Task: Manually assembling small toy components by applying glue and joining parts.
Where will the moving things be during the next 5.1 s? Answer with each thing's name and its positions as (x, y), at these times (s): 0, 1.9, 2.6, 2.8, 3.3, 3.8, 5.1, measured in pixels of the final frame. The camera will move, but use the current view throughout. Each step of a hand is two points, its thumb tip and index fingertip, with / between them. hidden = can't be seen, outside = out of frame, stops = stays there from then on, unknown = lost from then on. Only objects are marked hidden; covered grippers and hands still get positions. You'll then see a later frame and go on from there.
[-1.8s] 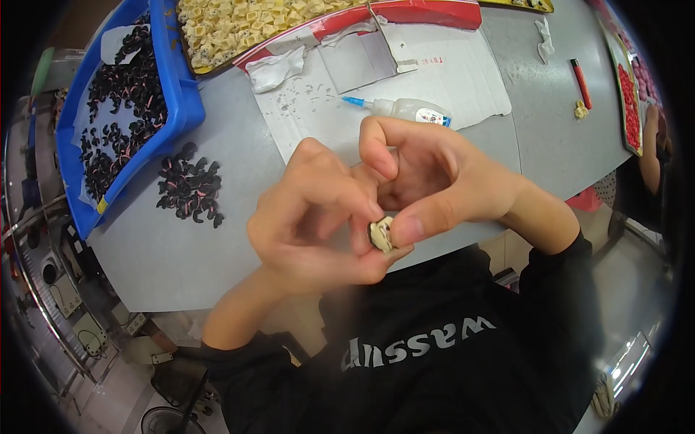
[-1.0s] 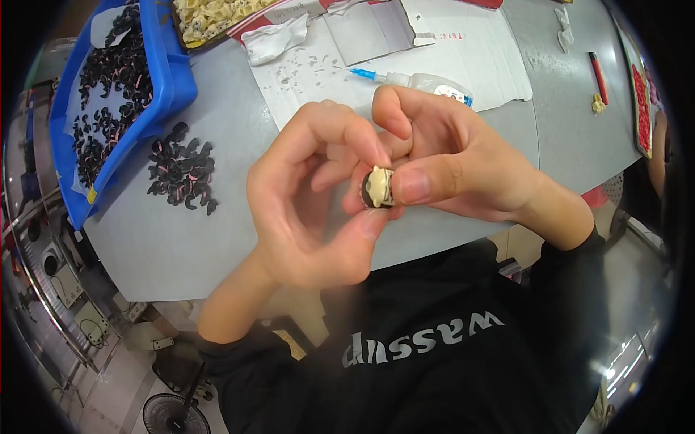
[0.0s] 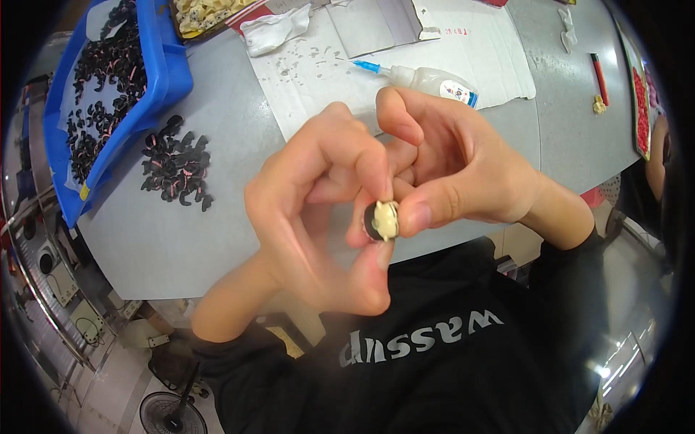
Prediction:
cream toy head with black hair: (382, 220) (413, 307) (419, 319) (420, 319) (420, 313) stops
left hand: (390, 261)/(365, 188) (404, 296)/(406, 307) (403, 289)/(407, 322) (403, 293)/(409, 318) (402, 302)/(403, 311) (416, 307)/(412, 311) (413, 304)/(411, 307)

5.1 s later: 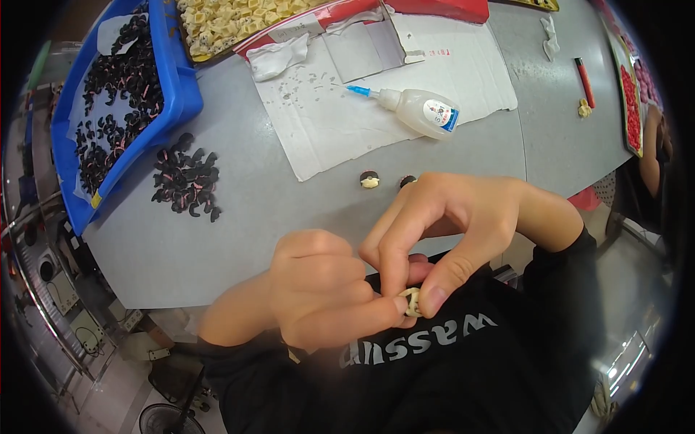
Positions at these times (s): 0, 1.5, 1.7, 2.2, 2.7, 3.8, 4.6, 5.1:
cream toy head with black hair: (413, 303) (370, 168) (365, 174) (368, 174) (361, 183) (378, 165) (371, 156) (365, 166)
left hand: (404, 300)/(401, 300) (371, 173)/(358, 156) (369, 176)/(355, 160) (370, 177)/(359, 159) (366, 191)/(362, 169) (375, 177)/(366, 143) (374, 170)/(360, 137) (370, 176)/(357, 149)
right hand: (433, 324)/(404, 313) (389, 174)/(359, 177) (385, 180)/(357, 187) (381, 173)/(360, 185) (377, 189)/(370, 202) (388, 168)/(354, 177) (390, 158)/(346, 170) (379, 167)/(345, 178)

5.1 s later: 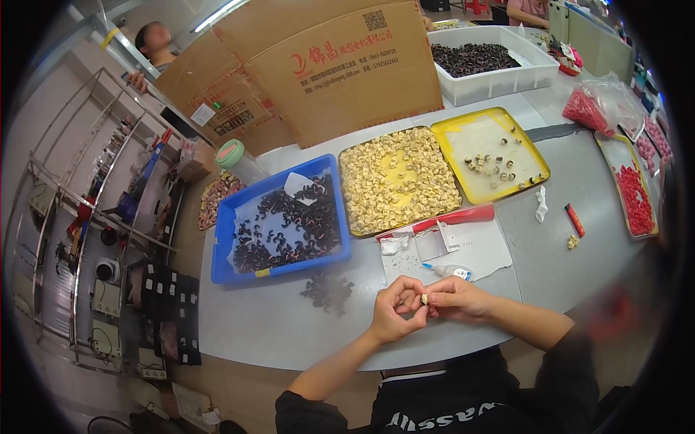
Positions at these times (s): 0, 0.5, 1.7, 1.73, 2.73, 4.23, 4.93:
right hand: (430, 297)/(415, 305) (429, 298)/(415, 307) (430, 298)/(415, 306) (430, 298)/(415, 306) (436, 282)/(420, 299) (431, 282)/(425, 295) (430, 287)/(416, 291)

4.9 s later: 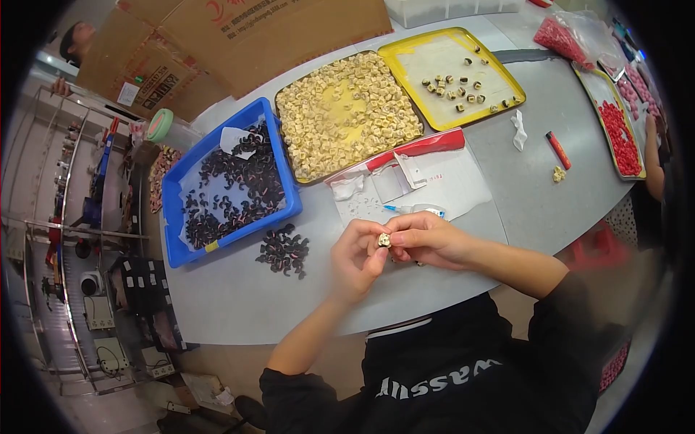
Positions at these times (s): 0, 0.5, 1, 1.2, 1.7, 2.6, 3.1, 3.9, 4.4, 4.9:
cream toy head with black hair: (383, 241) (382, 242) (385, 244) (402, 254) (418, 246) stops
glue bottle with blue nozzle: (425, 210) (425, 210) (425, 210) (425, 210) (425, 210) (432, 206) (435, 196) (429, 164) (439, 159) (430, 181)
black curved toy hair piece: hidden hidden hidden hidden hidden hidden hidden hidden (400, 234) (412, 243)
left hand: (385, 248)/(383, 231) (384, 245)/(383, 237) (386, 248)/(384, 239) (396, 262)/(397, 247) (356, 241)/(351, 227) (287, 276)/(282, 266) (293, 278)/(286, 270) (302, 257)/(299, 253) (401, 239)/(403, 228) (412, 252)/(394, 224)
right hand: (396, 237)/(381, 242) (393, 239)/(382, 247) (397, 242)/(393, 245) (434, 187)/(428, 188) (431, 225)/(428, 203) (440, 218)/(439, 188) (447, 201)/(439, 179) (443, 147)/(419, 150) (450, 139)/(433, 149) (441, 158)/(422, 168)

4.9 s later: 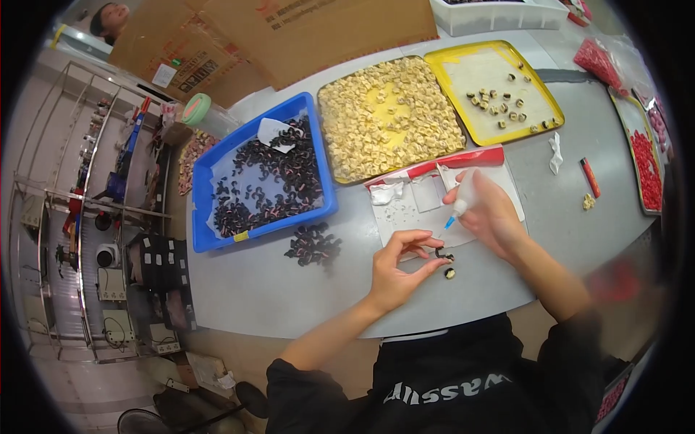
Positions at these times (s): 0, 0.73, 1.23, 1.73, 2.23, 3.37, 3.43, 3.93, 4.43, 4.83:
glue bottle with blue nozzle: (467, 195) (471, 195) (468, 196) (469, 195) (470, 194) (471, 194) (471, 194) (470, 195) (471, 192) (477, 183)
black curved toy hair piece: (441, 254) (429, 249) (428, 248) (427, 248) (427, 248) (427, 248) (427, 248) (429, 249) (428, 248) (422, 245)
left hand: (439, 263)/(426, 233) (431, 260)/(410, 234) (431, 257)/(410, 232) unknown

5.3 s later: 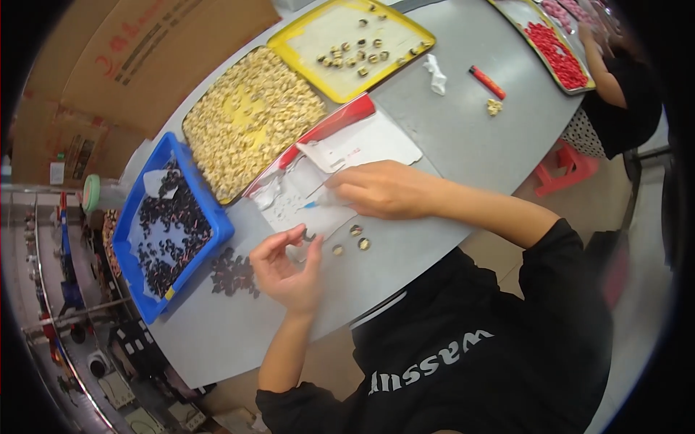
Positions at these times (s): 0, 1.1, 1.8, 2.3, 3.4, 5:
cream toy head piece: hidden (457, 117) (321, 201) (310, 231) (320, 242) (342, 284)
left hand: (318, 239)/(282, 235) (324, 238)/(293, 229) (319, 238)/(282, 235) (314, 244)/(274, 246) (325, 247)/(291, 243) (356, 279)/(331, 280)
right hand: (359, 209)/(344, 195) (460, 125)/(457, 115) (326, 218)/(317, 199) (319, 231)/(308, 214) (325, 241)/(326, 205) (351, 289)/(334, 236)

